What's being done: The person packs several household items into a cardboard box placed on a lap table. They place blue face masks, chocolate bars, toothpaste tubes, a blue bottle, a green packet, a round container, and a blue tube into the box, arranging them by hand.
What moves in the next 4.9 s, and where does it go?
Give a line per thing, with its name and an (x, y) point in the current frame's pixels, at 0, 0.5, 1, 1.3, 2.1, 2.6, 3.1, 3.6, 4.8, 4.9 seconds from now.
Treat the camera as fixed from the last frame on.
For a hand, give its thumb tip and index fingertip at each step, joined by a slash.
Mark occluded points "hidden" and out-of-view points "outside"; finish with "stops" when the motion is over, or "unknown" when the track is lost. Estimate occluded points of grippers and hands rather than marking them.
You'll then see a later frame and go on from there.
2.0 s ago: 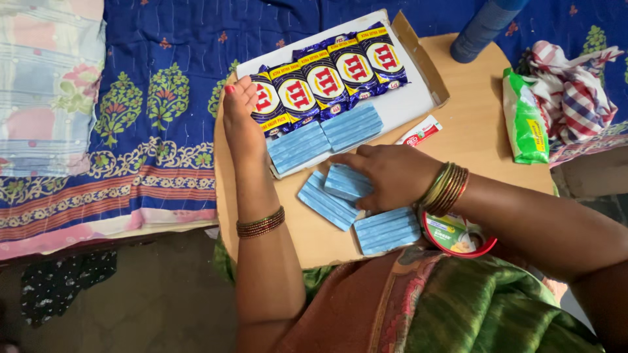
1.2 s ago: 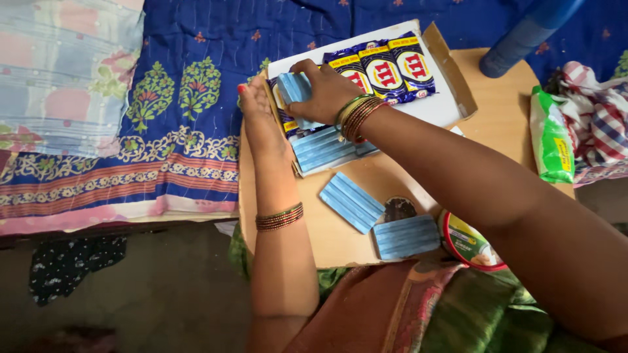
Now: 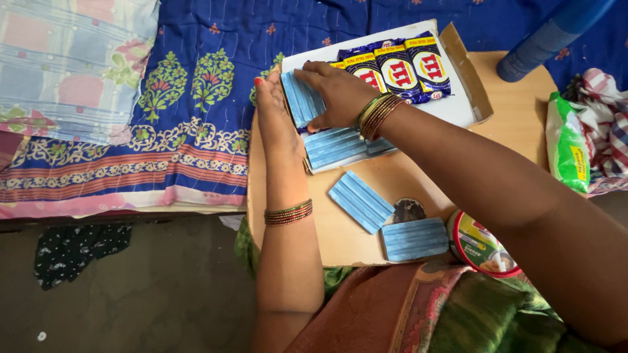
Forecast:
left hand: (255, 81)/(284, 62) (254, 81)/(284, 64) (254, 81)/(283, 64) (255, 82)/(283, 64) (254, 81)/(285, 63) (255, 82)/(285, 65) (153, 121)/(188, 68) (51, 302)/(128, 138) (278, 94)/(272, 82) (279, 93)/(271, 80)
right hand: (312, 131)/(298, 68) (317, 117)/(310, 74) (366, 106)/(347, 95) (364, 125)/(349, 114) (348, 153)/(337, 124) (350, 153)/(337, 125) (348, 151)/(337, 123) (347, 150)/(335, 123) (347, 162)/(336, 126) (346, 162)/(340, 123)

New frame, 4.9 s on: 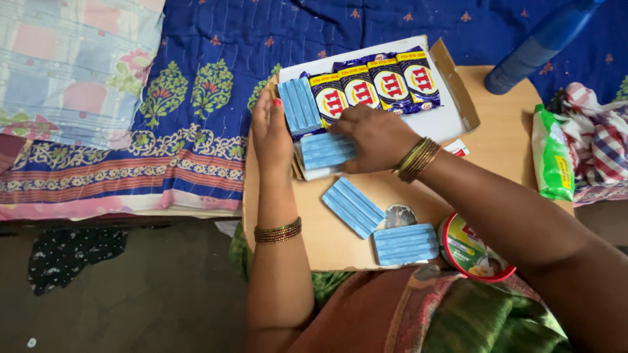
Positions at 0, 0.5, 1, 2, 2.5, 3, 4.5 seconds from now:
blue ridged soap bar: (327, 150) (325, 102) (298, 101) stops
left hand: (276, 101)/(269, 88) (269, 98)/(276, 86) (265, 98)/(279, 84) (280, 100)/(279, 80) (279, 99)/(277, 81) (260, 96)/(280, 78) (271, 94)/(276, 80)
right hand: (341, 170)/(336, 132) (331, 120)/(344, 100) (305, 104)/(312, 77) (315, 132)/(305, 85) (319, 130)/(307, 85) (379, 218)/(329, 201) (383, 229)/(322, 195)

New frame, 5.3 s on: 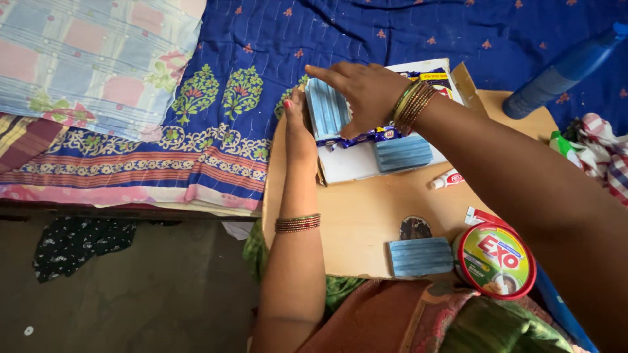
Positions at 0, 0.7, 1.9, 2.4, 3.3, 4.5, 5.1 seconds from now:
blue ridged soap bar: (402, 153) (402, 153) (406, 155) (405, 157) (384, 106) (331, 99) (329, 101)
left hand: (285, 102)/(300, 88) (290, 102)/(308, 82) (292, 107)/(304, 88) (298, 106)/(308, 90) (300, 102)/(311, 85) (311, 102)/(306, 84) (306, 108)/(306, 89)
right hand: (349, 136)/(309, 67) (344, 132)/(305, 63) (428, 163)/(418, 140) (421, 171)/(403, 140) (394, 112)/(386, 114) (336, 108)/(348, 83) (349, 116)/(346, 99)

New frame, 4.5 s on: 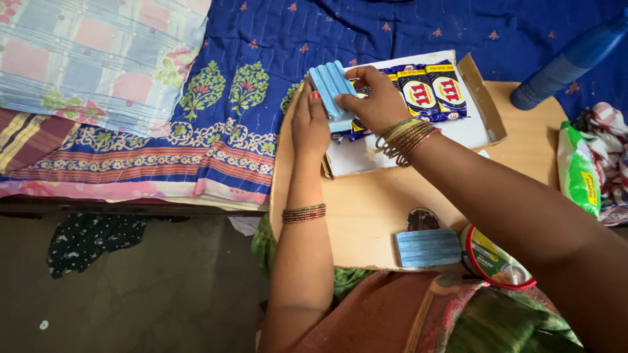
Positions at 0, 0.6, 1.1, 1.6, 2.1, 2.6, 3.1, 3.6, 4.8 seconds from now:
navy and yellow 111 packet: (409, 90) (409, 90) (409, 90) (409, 90) (409, 90) (404, 94) (401, 91) (404, 77) (379, 92)
left hand: (314, 94)/(309, 76) (309, 100)/(309, 81) (309, 99)/(308, 83) (309, 100)/(310, 82) (304, 97)/(303, 81) (303, 95)/(304, 82) (303, 95)/(304, 83) (304, 94)/(306, 83) (307, 96)/(296, 75)
right hand: (339, 99)/(350, 74) (352, 107)/(349, 90) (349, 107)/(347, 90) (349, 108)/(348, 91) (394, 88)/(397, 54) (402, 139)/(373, 73) (396, 135)/(366, 72) (400, 119)/(374, 44) (370, 135)/(342, 64)

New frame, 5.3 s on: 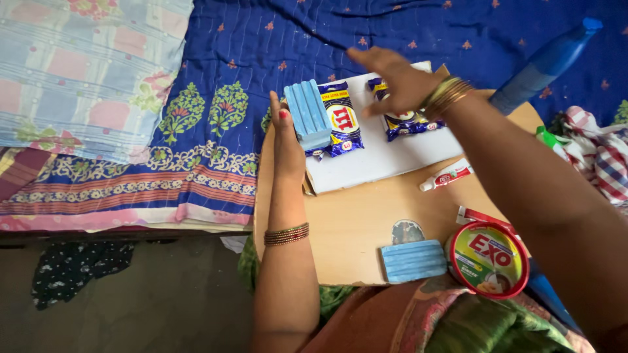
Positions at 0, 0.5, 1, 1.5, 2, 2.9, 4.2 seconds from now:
navy and yellow 111 packet: (395, 115) (397, 106) (395, 106) (388, 115) (333, 108) (322, 115) (419, 102)
right hand: (367, 117)/(353, 52) (405, 136)/(383, 74) (402, 138)/(376, 79) (398, 140)/(375, 76) (360, 134)/(319, 65) (349, 141)/(310, 69) (418, 130)/(404, 73)

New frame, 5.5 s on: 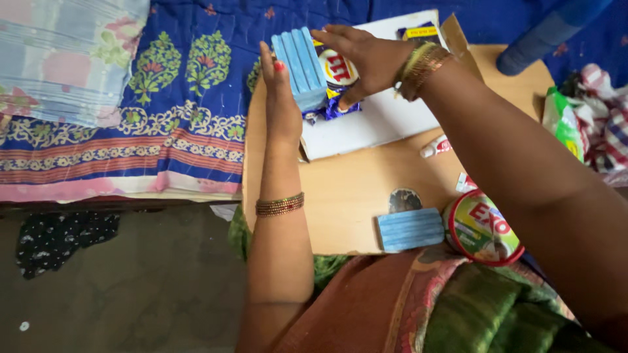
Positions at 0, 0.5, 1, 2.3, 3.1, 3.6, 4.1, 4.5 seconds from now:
navy and yellow 111 packet: hidden hidden hidden (340, 82) (336, 83) (363, 70) (396, 68) (400, 59)
navy and yellow 111 packet: (338, 71) (352, 61) (437, 55) (449, 35) stops
left hand: (278, 63)/(261, 42) (283, 62)/(265, 42) (281, 60)/(261, 42) (279, 67)/(262, 48) (277, 67)/(264, 48) (279, 65)/(263, 47) (275, 64)/(265, 48) (271, 66)/(277, 44)
right hand: (347, 109)/(318, 29) (352, 107)/(318, 32) (432, 97)/(424, 19) (349, 110)/(320, 43) (347, 117)/(312, 51) (370, 103)/(342, 27) (390, 98)/(367, 26) (319, 45)/(314, 61)

